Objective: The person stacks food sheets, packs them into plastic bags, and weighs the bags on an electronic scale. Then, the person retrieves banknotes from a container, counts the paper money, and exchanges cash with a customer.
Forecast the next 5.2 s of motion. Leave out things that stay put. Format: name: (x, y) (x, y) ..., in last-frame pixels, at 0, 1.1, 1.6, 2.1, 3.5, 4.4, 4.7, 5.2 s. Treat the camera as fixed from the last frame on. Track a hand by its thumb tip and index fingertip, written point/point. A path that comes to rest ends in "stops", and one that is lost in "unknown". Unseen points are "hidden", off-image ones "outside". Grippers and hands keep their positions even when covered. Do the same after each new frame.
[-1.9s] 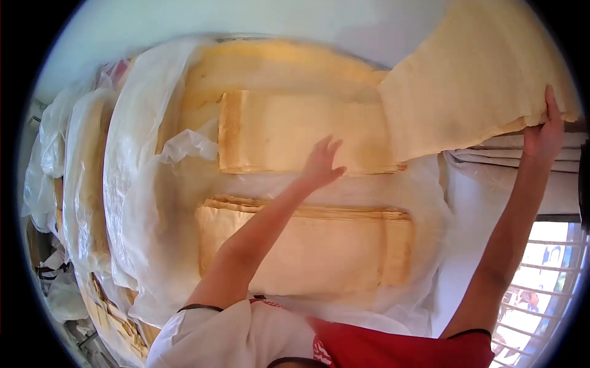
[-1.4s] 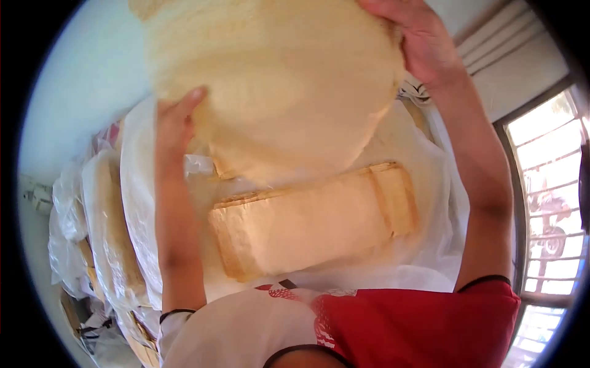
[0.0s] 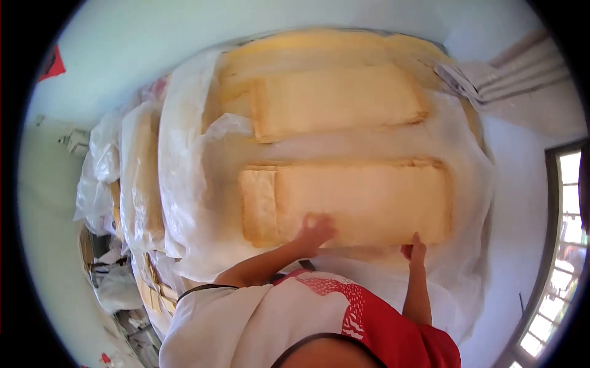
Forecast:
bunch of tan tofu sheets: (360, 204) (337, 208) (337, 208) (337, 208) hidden hidden hidden hidden
bunch of tan tofu sheets: (339, 101) (338, 104) (339, 79) (336, 96) (337, 214) stops
left hand: (323, 247)/(336, 231) (272, 136)/(272, 136) (294, 132)/(287, 120) (299, 103)/(291, 105) (271, 241)/(277, 242) (268, 127)/(262, 125) (262, 132)/(257, 129) (257, 124)/(257, 124)
right hand: (417, 231)/(407, 241) (292, 136)/(293, 125) (316, 88)/(319, 87) (313, 111)/(315, 115) (404, 236)/(401, 234) (378, 199)/(376, 201) (350, 164)/(349, 167) (290, 138)/(293, 123)

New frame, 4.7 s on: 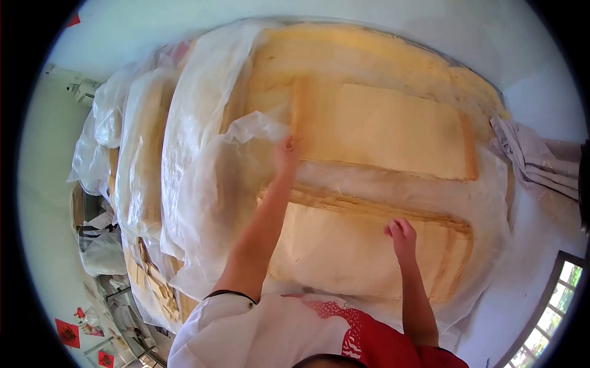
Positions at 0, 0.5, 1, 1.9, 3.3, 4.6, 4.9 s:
bunch of tan tofu sheets: (387, 129) (386, 128) (384, 124) (397, 114) (427, 274) (365, 253) (365, 253)
large translucent plastic cover sheet: (373, 308) (373, 308) (373, 308) (373, 308) (373, 308) (364, 312) (332, 315)
left hand: (296, 145)/(290, 138) (296, 139)/(294, 138) (325, 145)/(322, 135) (368, 106)/(368, 100) (468, 262)/(488, 247) (338, 289)/(349, 275) (278, 326)/(282, 304)
right hand: (392, 222)/(390, 224) (331, 166)/(338, 149) (343, 150)/(347, 142) (391, 159)/(398, 148) (367, 290)/(370, 281) (386, 316)/(382, 311) (382, 288)/(383, 282)

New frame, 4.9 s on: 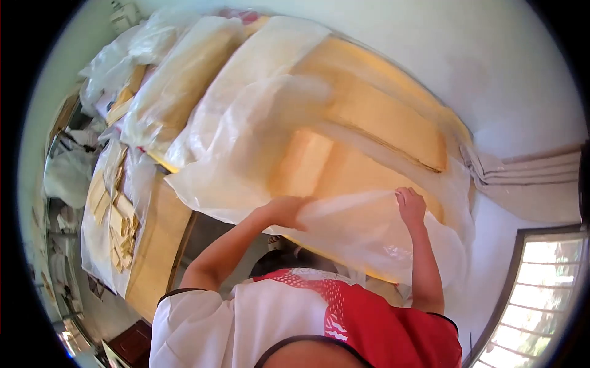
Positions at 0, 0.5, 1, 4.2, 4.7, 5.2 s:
large translucent plastic cover sheet: (350, 230) (284, 267) (340, 243) (177, 311) stops
left hand: (308, 225)/(315, 202) (264, 270)/(270, 255) (275, 259)/(283, 247) unknown
right hand: (398, 195)/(398, 191) (344, 198)/(349, 186) (347, 194)/(360, 178) unknown

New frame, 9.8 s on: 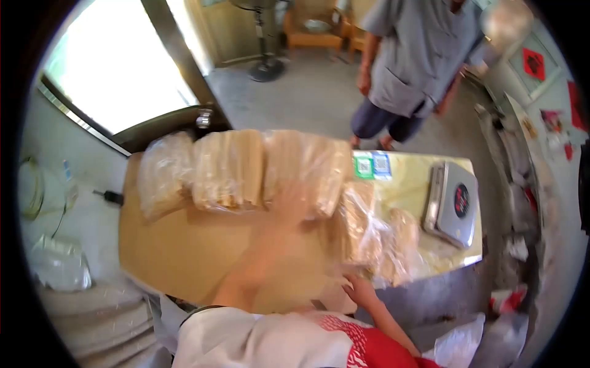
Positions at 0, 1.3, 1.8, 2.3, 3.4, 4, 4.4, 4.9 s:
left hand: (304, 200)/(302, 183) (250, 224)/(240, 212) (243, 223)/(238, 214) (242, 224)/(240, 219) (245, 235)/(242, 229) (247, 244)/(245, 240) (257, 262)/(255, 257) (414, 294)/(420, 288)
right hand: (344, 286)/(347, 276) (346, 299)/(348, 290) (349, 301)/(350, 292) (348, 301)/(349, 292) (344, 301)/(345, 292) (340, 303)/(341, 294) (353, 312)/(352, 302) (415, 356)/(415, 350)

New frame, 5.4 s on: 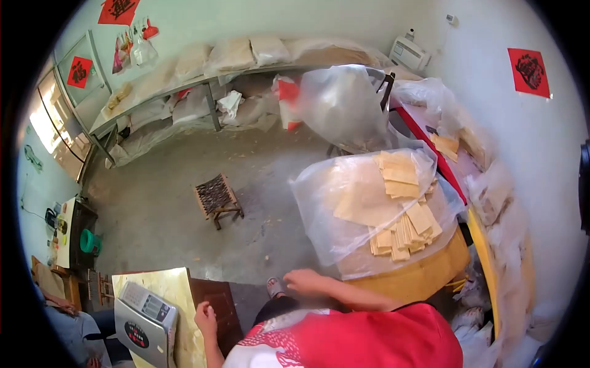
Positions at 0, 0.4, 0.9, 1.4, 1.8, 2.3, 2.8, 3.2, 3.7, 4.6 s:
small clear plastic bag: hidden hidden hidden (379, 91) (386, 97) (393, 97) (395, 104) (394, 100) (390, 101) (389, 94)
left hand: (210, 308)/(208, 304) (214, 196)/(214, 192) (230, 142)/(230, 141) (264, 110)/(265, 110) (311, 100)/(312, 101) (369, 73)/(373, 74) (390, 98)/(389, 97) (392, 94)/(392, 93) (387, 90)/(387, 90) (391, 85)/(391, 86)
right hand: (290, 287)/(287, 280) (311, 212)/(312, 212) (314, 122)/(314, 123) (357, 108)/(357, 109) (386, 108)/(387, 110) (387, 109)/(387, 111) (391, 99)/(392, 100) (391, 99)/(391, 101) (384, 99)/(384, 100) (387, 96)/(387, 97)

